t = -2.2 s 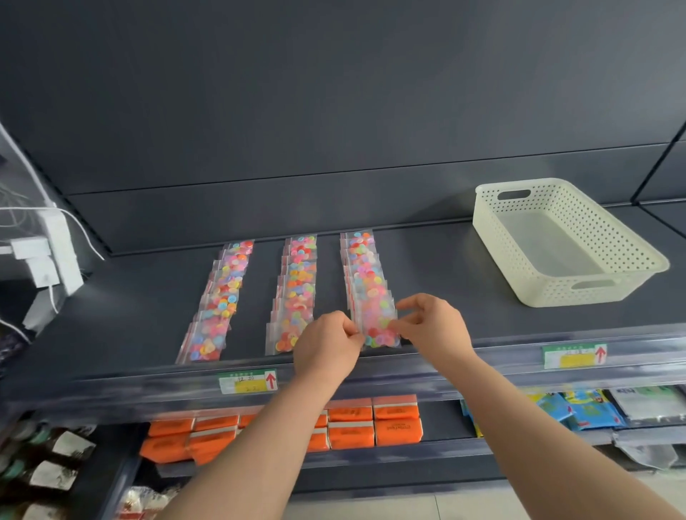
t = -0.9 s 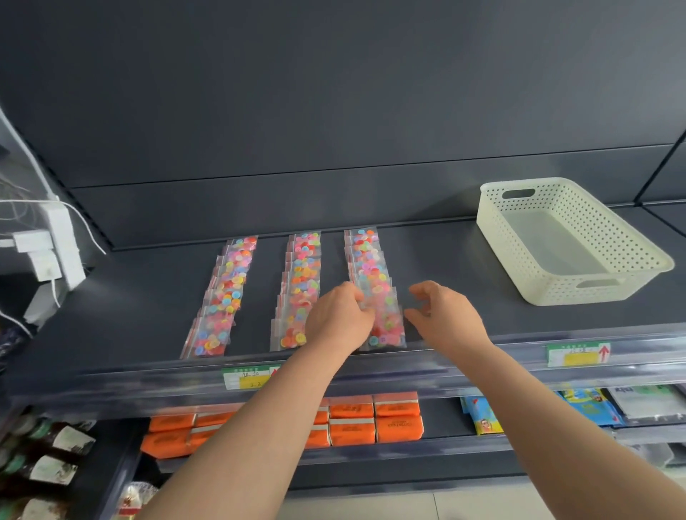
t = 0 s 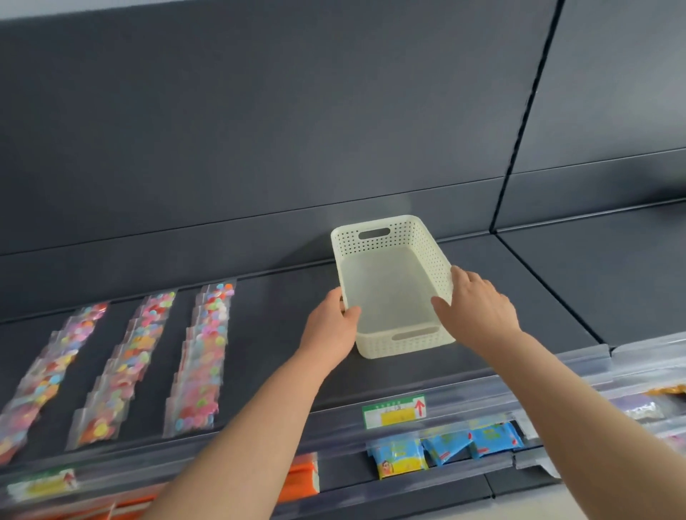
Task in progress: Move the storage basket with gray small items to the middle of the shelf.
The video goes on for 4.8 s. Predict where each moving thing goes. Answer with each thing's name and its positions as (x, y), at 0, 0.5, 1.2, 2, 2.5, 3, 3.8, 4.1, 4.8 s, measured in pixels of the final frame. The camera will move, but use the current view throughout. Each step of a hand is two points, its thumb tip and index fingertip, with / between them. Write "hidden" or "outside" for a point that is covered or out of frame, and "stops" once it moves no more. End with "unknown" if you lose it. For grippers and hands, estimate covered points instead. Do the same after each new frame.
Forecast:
empty cream perforated basket: (391, 287) (462, 267) outside outside outside stops
cream perforated basket with gray items: hidden outside outside outside outside outside outside (599, 254) (496, 280)
left hand: (355, 304)/(355, 291) (418, 278)/(430, 260) (664, 239)/(671, 232) outside outside outside outside (647, 262)/(621, 244) (499, 275)/(469, 267)
right hand: (440, 294)/(452, 281) (514, 289)/(540, 262) outside outside outside outside outside (680, 234)/(663, 223) (554, 269)/(558, 259)

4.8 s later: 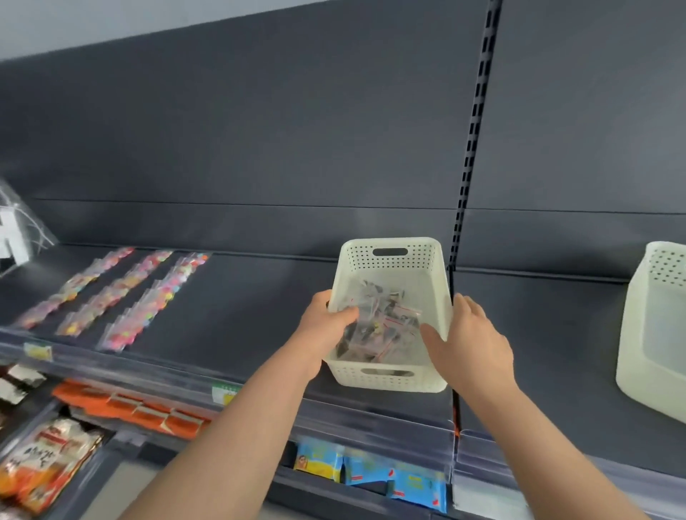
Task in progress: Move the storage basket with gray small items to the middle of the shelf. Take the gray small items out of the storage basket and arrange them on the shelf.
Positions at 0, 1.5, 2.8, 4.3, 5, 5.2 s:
cream perforated basket with gray items: (388, 314) (408, 319) stops
small clear bag of gray items: hidden (253, 296) (267, 271) (273, 262) stops
small clear bag of gray items: hidden hidden hidden (335, 275) (241, 291) (243, 297)
left hand: (359, 307)/(346, 291) (243, 297)/(247, 301) (274, 291)/(277, 266) (300, 274)/(313, 266) (239, 286)/(246, 280) (239, 291)/(243, 289)
right hand: (425, 319)/(448, 312) (255, 311)/(265, 300) (279, 307)/(298, 291) (357, 261)/(357, 267) (252, 286)/(264, 282) (262, 297)/(261, 290)

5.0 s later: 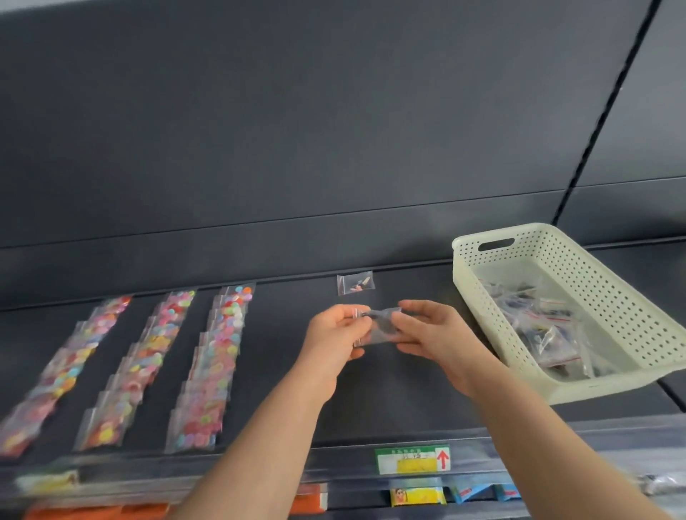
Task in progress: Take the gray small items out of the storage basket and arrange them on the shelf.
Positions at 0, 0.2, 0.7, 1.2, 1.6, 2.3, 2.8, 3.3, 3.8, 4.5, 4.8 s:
small clear bag of gray items: (378, 326) (374, 333) (361, 303) (359, 295) stops
small clear bag of gray and yellow items: hidden hidden hidden hidden hidden (518, 298) (412, 279) (364, 319) (361, 314) (359, 310) (359, 307)
left hand: (366, 320)/(370, 310) (361, 326)/(365, 322) (342, 295)/(344, 298) (346, 290)/(332, 285) (413, 277)/(408, 274) (492, 284)/(475, 268) (403, 274)/(408, 280) (351, 310)/(354, 315) (345, 309)/(346, 323) (337, 300)/(337, 316) (334, 298)/(338, 315)
right hand: (392, 316)/(394, 308) (393, 327)/(387, 318) (379, 290)/(377, 288) (375, 278)/(382, 273) (455, 263)/(446, 260) (551, 299)/(547, 308) (438, 269)/(436, 282) (383, 302)/(385, 313) (378, 295)/(385, 305) (372, 286)/(376, 285) (375, 295)/(374, 291)

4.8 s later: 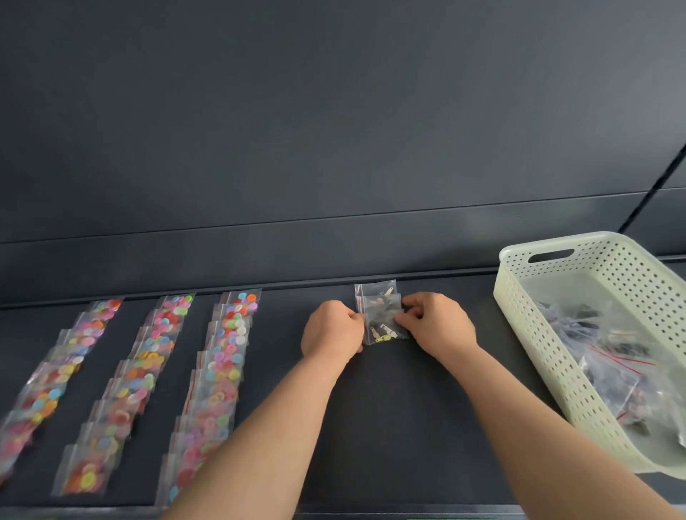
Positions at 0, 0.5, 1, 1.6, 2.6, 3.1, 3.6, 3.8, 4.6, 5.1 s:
small clear bag of gray items: hidden hidden (590, 351) (586, 319) (389, 351) (384, 341) stops
small clear bag of dark gray items: hidden hidden hidden hidden hidden hidden hidden hidden (583, 306) (442, 335)
left hand: (354, 313)/(358, 334) (404, 288)/(400, 296) (560, 313)/(543, 321) (559, 308)/(537, 281) (366, 357)/(368, 369) (361, 342)/(359, 360) (464, 315)/(456, 321) (555, 318)/(535, 315) (551, 308)/(534, 301) (425, 324)/(431, 326)
right hand: (401, 312)/(401, 306) (456, 290)/(450, 276) (602, 348)/(606, 356) (576, 307)/(580, 285) (411, 344)/(409, 348) (403, 330)/(416, 320) (510, 309)/(499, 302) (607, 310)/(585, 302) (620, 282)/(609, 309) (473, 309)/(460, 309)

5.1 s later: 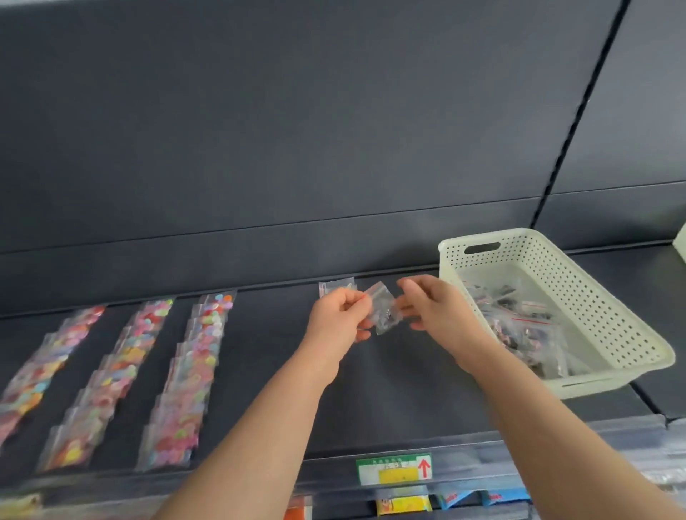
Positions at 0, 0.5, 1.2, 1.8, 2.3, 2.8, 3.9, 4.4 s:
small clear bag of dark gray items: (381, 308) (339, 331) (344, 340) stops
small clear bag of gray and pink items: hidden hidden hidden hidden (529, 326) (511, 302) (353, 352) (343, 356)
left hand: (367, 300)/(372, 301) (320, 334)/(325, 336) (319, 350)/(320, 361) (387, 319)/(378, 319) (488, 314)/(471, 307) (493, 308)/(474, 292) (333, 356)/(340, 364) (321, 363)/(320, 374)
right hand: (402, 284)/(394, 287) (354, 345)/(357, 332) (360, 333)/(369, 312) (427, 302)/(418, 295) (554, 318)/(539, 303) (543, 287)/(537, 286) (363, 348)/(362, 358) (351, 350)/(368, 339)

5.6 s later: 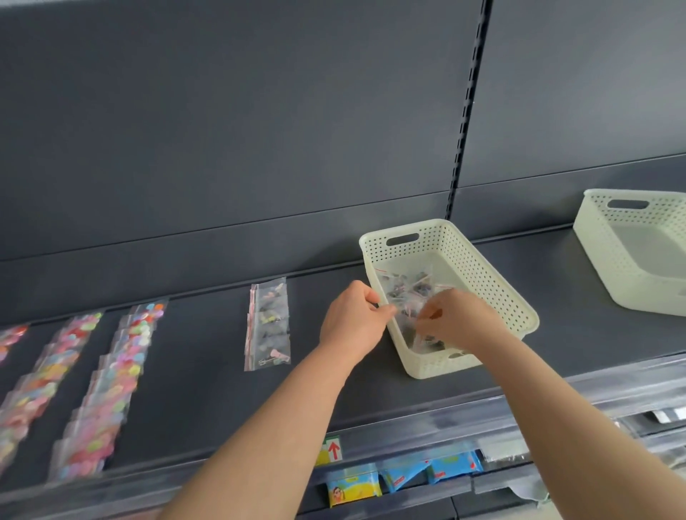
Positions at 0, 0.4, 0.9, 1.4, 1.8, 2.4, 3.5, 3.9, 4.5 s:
small clear bag of gray items: (414, 319) (370, 295) (301, 347) (269, 380) (252, 379) hidden (266, 381) hidden hidden
small clear bag of gray items: hidden hidden hidden hidden hidden hidden (400, 283) (335, 318) (269, 369)
left hand: (395, 300)/(379, 298) (358, 279)/(377, 299) (307, 342)/(310, 335) (263, 377)/(264, 379) (245, 368)/(244, 388) (321, 323)/(315, 326) (395, 297)/(374, 277) (323, 312)/(327, 313) (251, 374)/(258, 375)
right hand: (414, 322)/(420, 331) (379, 288)/(379, 291) (318, 321)/(318, 326) (297, 360)/(296, 366) (273, 353)/(288, 343) (349, 304)/(344, 306) (415, 274)/(412, 269) (344, 286)/(345, 268) (289, 363)/(288, 368)

